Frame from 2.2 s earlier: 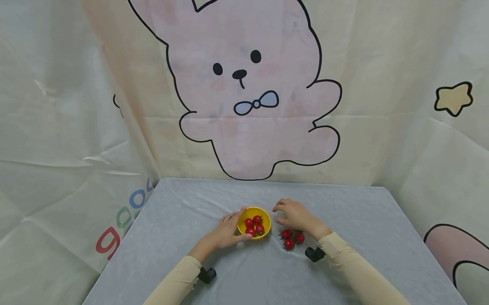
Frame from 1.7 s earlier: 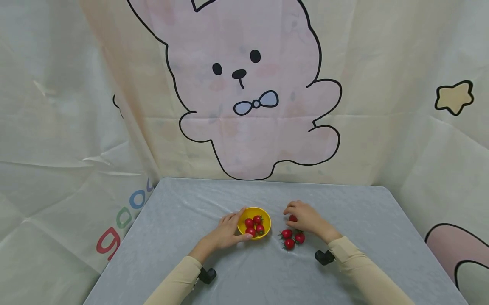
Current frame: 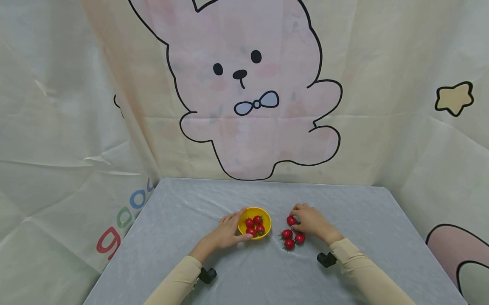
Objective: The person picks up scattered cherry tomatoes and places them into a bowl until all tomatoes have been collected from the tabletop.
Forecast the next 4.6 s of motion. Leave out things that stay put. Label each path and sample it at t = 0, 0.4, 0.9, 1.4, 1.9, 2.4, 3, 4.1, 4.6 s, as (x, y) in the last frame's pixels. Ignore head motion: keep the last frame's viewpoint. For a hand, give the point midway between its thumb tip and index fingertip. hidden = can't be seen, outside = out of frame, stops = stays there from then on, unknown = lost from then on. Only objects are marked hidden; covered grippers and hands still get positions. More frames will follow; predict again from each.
red cherry tomato: (291, 220) (290, 218) (288, 214) (283, 212) (276, 213) (272, 215) (267, 217) (260, 220) (256, 221)
right hand: (295, 225) (294, 223) (290, 218) (285, 217) (278, 218) (273, 219) (270, 221) (261, 224) (257, 224)

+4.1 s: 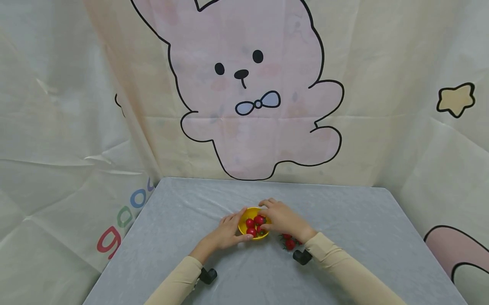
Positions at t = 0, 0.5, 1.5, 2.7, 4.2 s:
right hand: (262, 224) (258, 224) (263, 225) (278, 223) (291, 238)

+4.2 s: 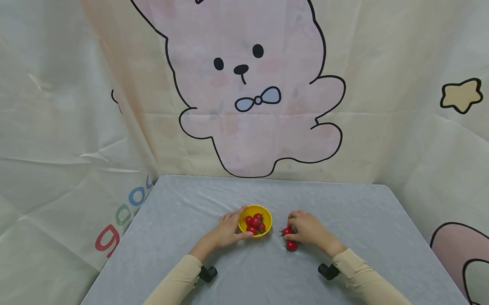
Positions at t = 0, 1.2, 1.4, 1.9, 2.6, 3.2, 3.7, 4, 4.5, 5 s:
red cherry tomato: (288, 231) (286, 222) (284, 219) (278, 217) (274, 218) (271, 219) (269, 219) (268, 220) (265, 222) (264, 219)
right hand: (291, 237) (288, 227) (287, 224) (280, 222) (274, 223) (271, 224) (269, 224) (268, 225) (266, 225) (270, 220)

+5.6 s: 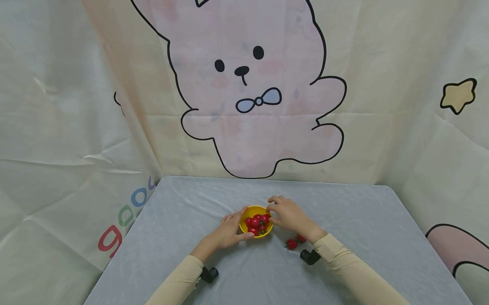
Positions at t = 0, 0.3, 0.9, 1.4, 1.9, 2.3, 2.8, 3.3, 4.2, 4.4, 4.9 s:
right hand: (271, 218) (273, 219) (282, 224) (294, 226) (303, 227) (306, 227) (310, 230) (312, 231) (313, 231) (311, 229) (303, 227)

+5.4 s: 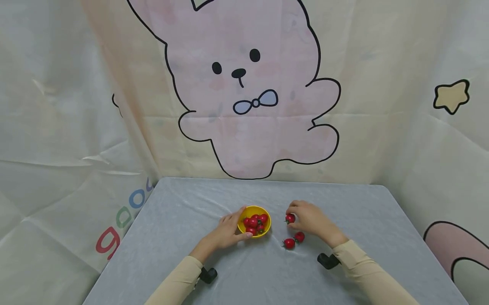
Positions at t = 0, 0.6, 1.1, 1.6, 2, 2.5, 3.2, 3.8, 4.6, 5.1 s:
red cherry tomato: (290, 218) (281, 217) (274, 217) (268, 218) (265, 221) (263, 223) (260, 229) stops
right hand: (292, 224) (282, 223) (275, 222) (269, 223) (266, 226) (264, 228) (263, 230) (274, 222) (298, 229) (302, 237)

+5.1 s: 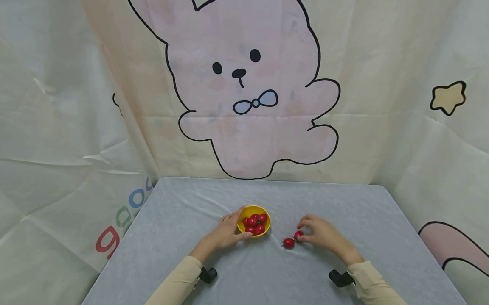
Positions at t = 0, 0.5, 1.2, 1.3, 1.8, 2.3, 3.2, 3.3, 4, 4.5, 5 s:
red cherry tomato: (299, 236) (299, 237) (301, 236) (301, 235) (296, 229) (284, 222) (268, 214) (267, 214) (259, 211) (255, 211) (254, 211)
right hand: (301, 236) (301, 241) (303, 240) (303, 240) (298, 233) (286, 226) (268, 219) (267, 218) (260, 214) (257, 214) (255, 214)

